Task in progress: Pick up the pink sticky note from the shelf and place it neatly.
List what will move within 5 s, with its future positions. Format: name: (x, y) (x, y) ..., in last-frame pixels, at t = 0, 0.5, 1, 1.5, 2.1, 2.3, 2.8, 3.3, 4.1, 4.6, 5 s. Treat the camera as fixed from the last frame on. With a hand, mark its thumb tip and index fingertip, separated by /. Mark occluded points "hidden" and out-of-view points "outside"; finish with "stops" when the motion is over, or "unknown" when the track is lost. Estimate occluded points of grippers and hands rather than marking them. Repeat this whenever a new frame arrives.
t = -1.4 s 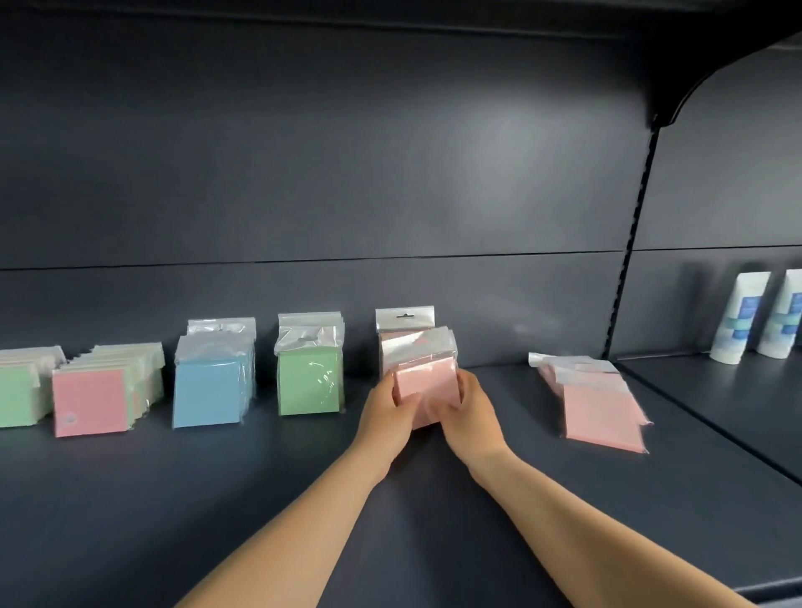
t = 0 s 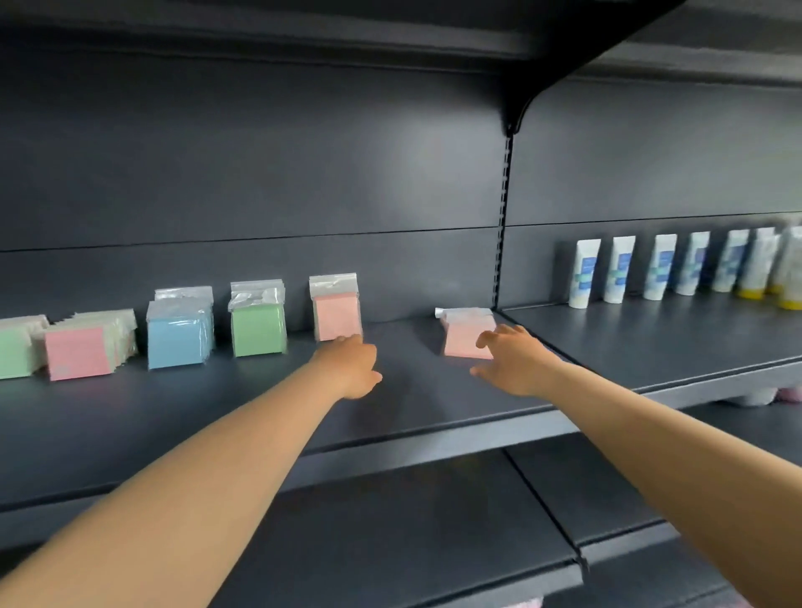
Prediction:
pink sticky note pack: (469, 338) (469, 338) (461, 339) (410, 322) (367, 305) (323, 317) hidden hidden hidden hidden hidden
pink sticky note pack: (486, 328) (486, 328) (485, 329) (482, 322) (393, 312) (340, 319) (337, 315) stops
left hand: (379, 368)/(365, 360) (447, 346)/(430, 339) (455, 342)/(440, 346) (403, 324)/(403, 318) (364, 299)/(372, 297) (330, 318)/(330, 307) (325, 318)/(325, 311) (323, 330)/(322, 315) (398, 325)/(386, 316) (453, 317)/(443, 311) (464, 332)/(455, 330)
right hand: (469, 366)/(478, 343) (529, 354)/(530, 330) (489, 324)/(491, 324) (483, 319)/(487, 315) (396, 306)/(400, 302) (347, 317)/(349, 308) (357, 317)/(353, 299) (349, 325)/(348, 312) (460, 316)/(464, 302) (513, 316)/(508, 298) (499, 317)/(497, 306)

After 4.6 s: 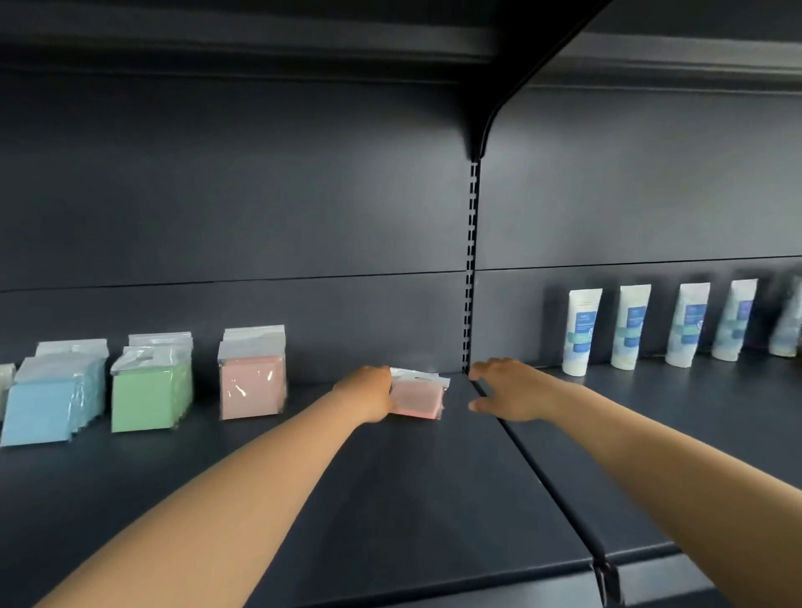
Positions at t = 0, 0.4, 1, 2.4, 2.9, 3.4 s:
pink sticky note pack: (415, 396) (408, 399) (345, 383) (269, 377) (178, 404) hidden
pink sticky note pack: (426, 393) (426, 393) (407, 400) (365, 379) (234, 411) (283, 393)
left hand: (388, 395)/(381, 384) (408, 412)/(399, 407) (335, 399)/(338, 388) (254, 391)/(258, 372) (161, 427)/(180, 401) (220, 404)/(232, 384)
right hand: (467, 401)/(467, 370) (454, 396)/(459, 375) (392, 400)/(418, 398) (354, 383)/(350, 370) (195, 412)/(201, 400) (256, 406)/(271, 376)

